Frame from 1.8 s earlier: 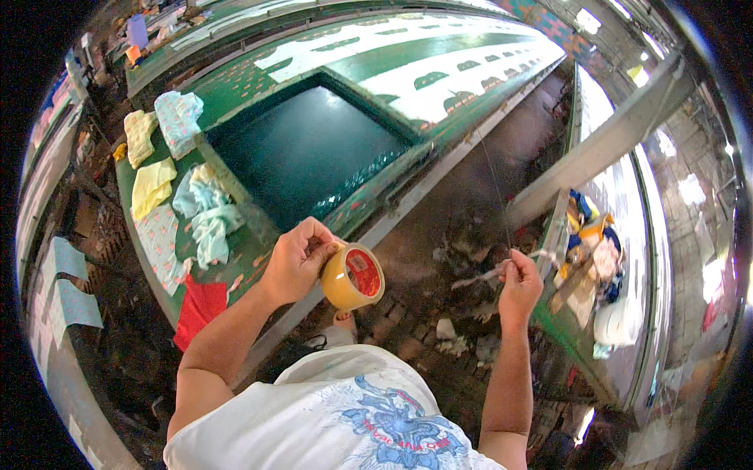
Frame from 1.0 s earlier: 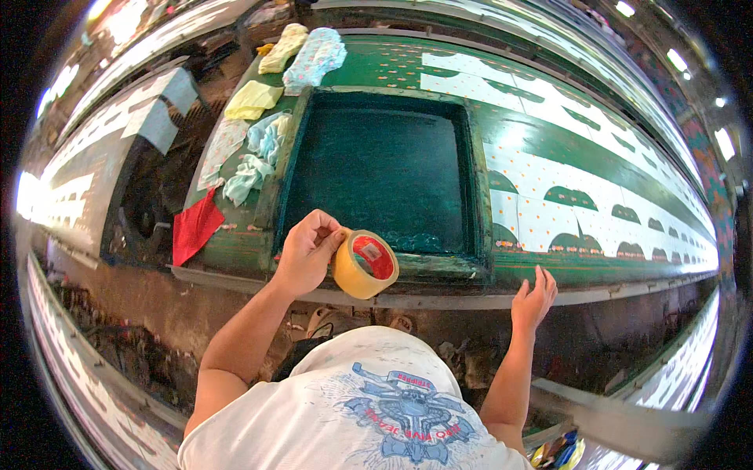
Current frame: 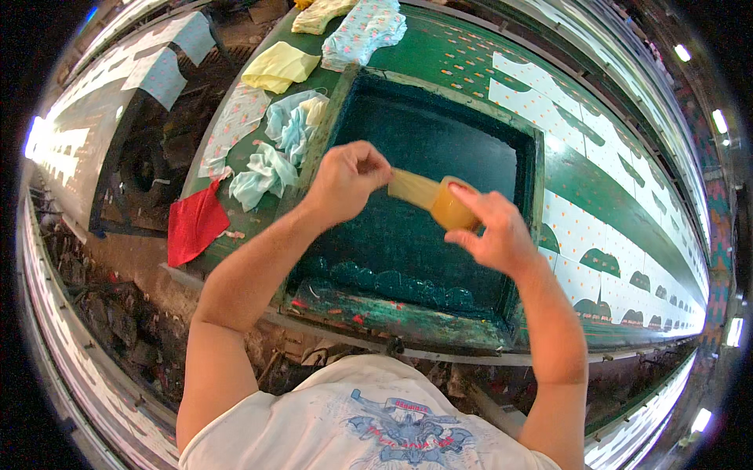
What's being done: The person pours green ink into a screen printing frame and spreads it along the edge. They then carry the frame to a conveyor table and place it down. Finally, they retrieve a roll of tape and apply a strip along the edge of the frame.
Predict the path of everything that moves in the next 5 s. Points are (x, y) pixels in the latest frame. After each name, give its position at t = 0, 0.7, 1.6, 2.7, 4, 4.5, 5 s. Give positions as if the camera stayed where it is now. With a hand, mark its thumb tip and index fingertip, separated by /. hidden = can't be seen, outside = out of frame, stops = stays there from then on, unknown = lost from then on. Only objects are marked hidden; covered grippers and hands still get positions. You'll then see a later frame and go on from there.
roll of tan packing tape: (455, 204) (554, 158) (580, 203) (569, 350) (601, 346) (593, 337) (593, 337)
left hand: (389, 173)/(383, 174) (345, 82)/(338, 81) (337, 52)/(331, 54) (555, 441)/(561, 453) (523, 416)/(524, 418) (547, 412)/(546, 418) (513, 418)/(515, 422)
right hand: (449, 240)/(454, 187) (543, 157)/(547, 145) (578, 210)/(581, 188) (546, 335)/(556, 323) (589, 344)/(594, 337) (601, 302)/(601, 293) (615, 311)/(618, 305)

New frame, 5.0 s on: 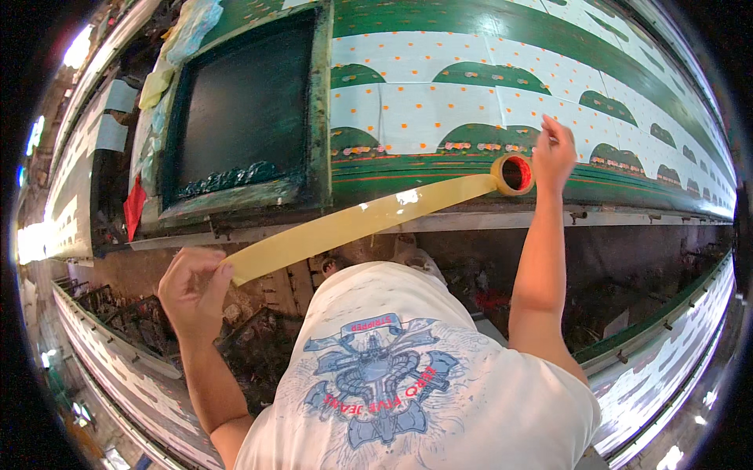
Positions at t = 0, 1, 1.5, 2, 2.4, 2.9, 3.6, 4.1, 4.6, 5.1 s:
thin metal rod: hidden (410, 208) (472, 328) (546, 282) (566, 236) (567, 240) (524, 251) hidden hidden hidden
left hand: (222, 264)/(215, 265) (234, 219)/(227, 217) (240, 204)/(235, 209) (243, 205)/(240, 210) (240, 212)/(236, 219) (242, 221)/(238, 226) (263, 257)/(257, 262) (272, 270)/(266, 272) (275, 283)/(269, 285) (260, 253)/(256, 255)
right hand: (545, 130)/(543, 120) (387, 234)/(398, 235) (474, 329)/(473, 331) (512, 245)/(513, 239) (508, 189)/(510, 186) (502, 179)/(507, 179) (499, 172)/(502, 175) (501, 170)/(502, 175) (497, 168)/(499, 173) (493, 169)/(493, 174)

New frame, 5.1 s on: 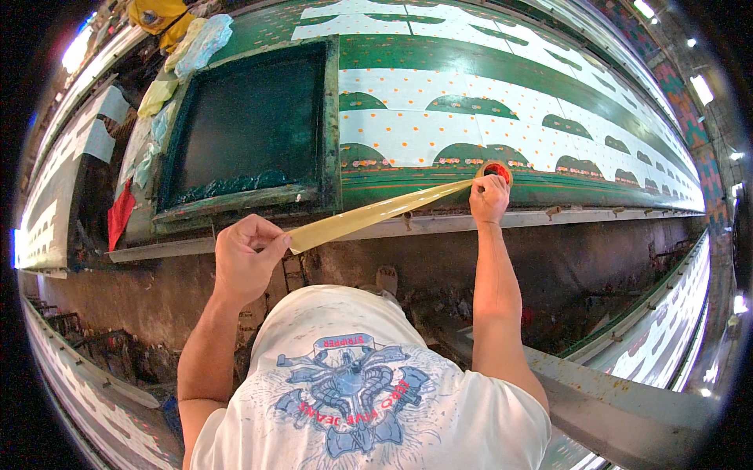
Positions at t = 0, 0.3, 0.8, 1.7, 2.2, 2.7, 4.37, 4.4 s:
roll of tan packing tape: (494, 177) (494, 177) (494, 177) (494, 177) (494, 177) (488, 180) (529, 173) (529, 174)
thin metal rod: hidden hidden hidden (513, 235) (510, 232) hidden (548, 147) (544, 146)
left hand: (285, 237)/(280, 239) (284, 225)/(280, 227) (286, 225)/(278, 223) (273, 193)/(265, 197) (272, 180)/(264, 185) (258, 133)/(251, 139) (226, 130)/(219, 134) (225, 131)/(219, 134)
right hand: (477, 181)/(477, 184) (475, 182)/(476, 184) (475, 178)/(476, 181) (471, 177)/(476, 178) (472, 178)/(477, 180) (478, 175)/(482, 178) (506, 164)/(508, 168) (506, 167)/(508, 170)

